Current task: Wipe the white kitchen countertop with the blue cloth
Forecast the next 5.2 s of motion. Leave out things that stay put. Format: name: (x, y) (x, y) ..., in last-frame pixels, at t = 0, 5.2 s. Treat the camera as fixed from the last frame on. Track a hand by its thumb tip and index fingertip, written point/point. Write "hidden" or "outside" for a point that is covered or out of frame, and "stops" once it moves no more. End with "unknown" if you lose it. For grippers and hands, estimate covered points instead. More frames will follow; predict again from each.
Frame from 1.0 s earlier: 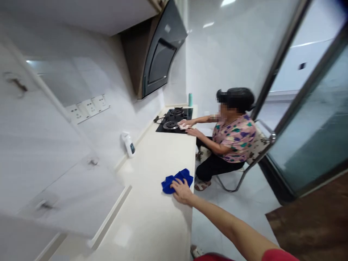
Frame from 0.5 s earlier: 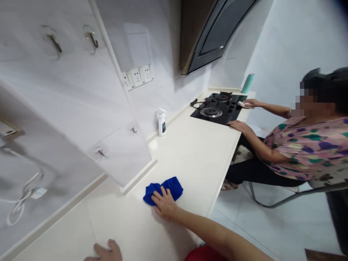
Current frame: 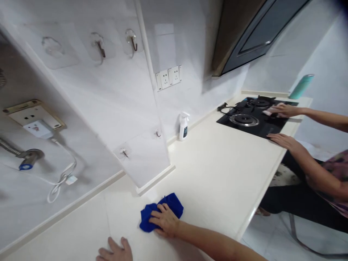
blue cloth: (162, 212) (195, 204)
left hand: (121, 239)/(110, 240) (138, 230)/(129, 222)
right hand: (155, 234)/(149, 222) (187, 215)/(181, 203)

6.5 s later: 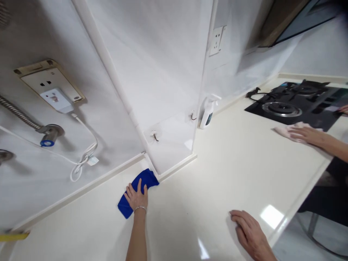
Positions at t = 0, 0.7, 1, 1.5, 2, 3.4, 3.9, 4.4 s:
blue cloth: (137, 191) (134, 173) (138, 184) (155, 231) (146, 199) (76, 214) (50, 230) (52, 240)
left hand: (144, 186)/(139, 180) (140, 166)/(140, 161) (144, 181)/(147, 174) (161, 235)/(159, 222) (156, 197)/(147, 188) (86, 206)/(82, 202) (60, 219)/(53, 219) (66, 223)/(55, 226)

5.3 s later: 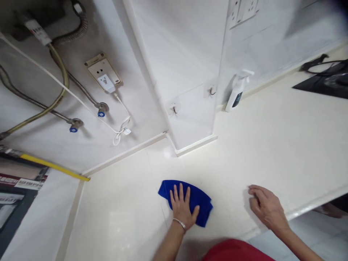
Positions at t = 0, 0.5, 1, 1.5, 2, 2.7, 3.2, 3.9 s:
blue cloth: (186, 201) (175, 225) outside outside (178, 223) (168, 164) (163, 152) (160, 143)
left hand: (198, 208)/(188, 187) (184, 226)/(177, 210) (139, 250)/(128, 243) outside/(159, 259) (188, 226)/(179, 208) (174, 165)/(173, 157) (168, 153)/(170, 147) (164, 142)/(165, 137)
right hand: (254, 198)/(250, 194) (256, 199)/(252, 195) (269, 197)/(263, 190) (270, 197)/(265, 189) (269, 196)/(264, 189) stops

